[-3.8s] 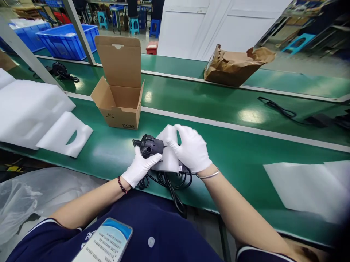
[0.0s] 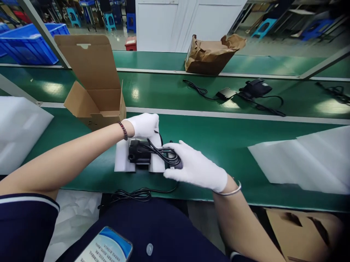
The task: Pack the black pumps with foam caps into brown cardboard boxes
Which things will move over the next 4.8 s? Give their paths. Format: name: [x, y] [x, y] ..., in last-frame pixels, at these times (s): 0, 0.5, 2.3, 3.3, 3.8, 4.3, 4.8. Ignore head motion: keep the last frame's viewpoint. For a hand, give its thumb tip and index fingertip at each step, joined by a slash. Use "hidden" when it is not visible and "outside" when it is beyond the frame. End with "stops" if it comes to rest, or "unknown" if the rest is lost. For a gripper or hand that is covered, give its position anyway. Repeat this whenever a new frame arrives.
black pump: [140, 152] [140, 153] [142, 154] [141, 152] [120, 120] [98, 87] [100, 97]
white foam cap: [157, 156] [157, 153] [156, 149] [158, 150] [135, 115] [110, 79] [110, 92]
white foam cap with cutout: [124, 156] [124, 156] [122, 158] [123, 150] [102, 118] [80, 85] [87, 96]
black power adapter with cable: [172, 159] [181, 190] [166, 197] [97, 168] [68, 156] stops
left hand: [149, 133]/[154, 128] [150, 133]/[154, 129] [135, 140]/[136, 148] [111, 148]/[115, 138] unknown
right hand: [158, 170]/[162, 152] [159, 134]/[157, 136] [158, 190]/[164, 197] [157, 152]/[158, 138] unknown

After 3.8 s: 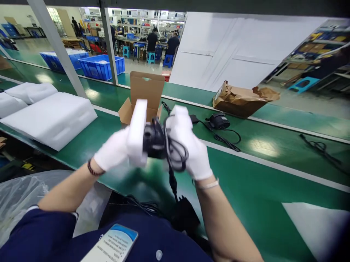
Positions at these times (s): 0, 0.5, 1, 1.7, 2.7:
black pump: [152, 134] [143, 104] [142, 112] [139, 113] [139, 113]
white foam cap: [167, 134] [155, 101] [152, 110] [149, 114] [149, 114]
white foam cap with cutout: [140, 128] [132, 100] [133, 109] [131, 113] [131, 113]
black power adapter with cable: [185, 215] [185, 215] [185, 215] [127, 157] [140, 135]

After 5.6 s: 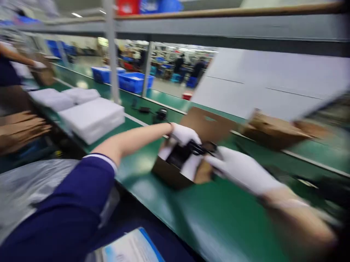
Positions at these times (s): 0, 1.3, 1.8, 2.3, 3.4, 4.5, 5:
brown cardboard box: [183, 160] [183, 160] [183, 160] [183, 160] [208, 162] [210, 168] [213, 166]

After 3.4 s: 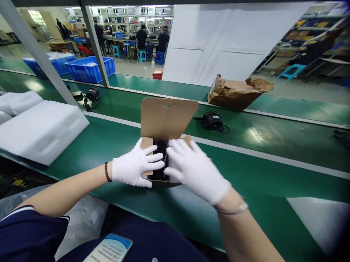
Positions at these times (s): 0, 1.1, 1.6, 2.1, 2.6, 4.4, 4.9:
brown cardboard box: [164, 154] [162, 166] [165, 163] [165, 162] [229, 134] [206, 118] [206, 118]
brown cardboard box: hidden hidden hidden hidden hidden outside [179, 196]
left hand: [153, 187]/[164, 165] [152, 181]/[146, 161] [158, 188]/[151, 173] [163, 186]/[152, 172] [174, 180]/[178, 167] [240, 169]/[275, 163] [151, 135]/[146, 115]
right hand: [166, 165]/[166, 146] [179, 176]/[175, 170] [163, 182]/[167, 185] [168, 175]/[163, 173] [206, 146]/[215, 135] unknown

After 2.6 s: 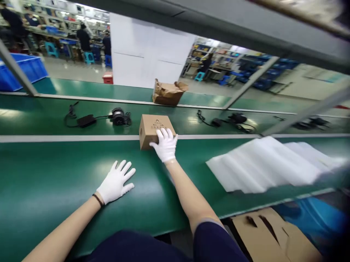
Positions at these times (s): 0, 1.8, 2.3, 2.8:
brown cardboard box: [156, 131] [128, 123] stops
brown cardboard box: hidden [190, 255] [125, 205] [104, 212]
left hand: [132, 184]/[135, 169] [126, 175]/[168, 153] [70, 154]/[75, 128] [69, 244]/[91, 214]

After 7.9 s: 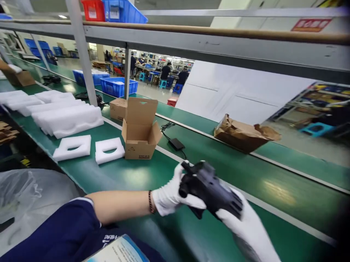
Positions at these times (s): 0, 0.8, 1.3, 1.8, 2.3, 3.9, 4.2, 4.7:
black pump: [211, 191] [161, 208] [158, 199] [154, 184] [143, 186] [135, 184] [136, 186] [134, 193]
black power adapter with cable: [176, 144] [210, 223] [204, 225] stops
white foam cap: hidden hidden hidden [260, 199] [157, 197] [154, 182] stops
white foam cap with cutout: [109, 150] [109, 150] [109, 150] [109, 150] [109, 150] [110, 170] [114, 175] hidden
left hand: [211, 215]/[193, 162] [153, 220]/[164, 198] [148, 210]/[153, 182] [147, 186]/[158, 181] [142, 186]/[138, 179] [110, 169]/[106, 161] [119, 175]/[121, 166] unknown
right hand: [208, 215]/[211, 188] outside unknown

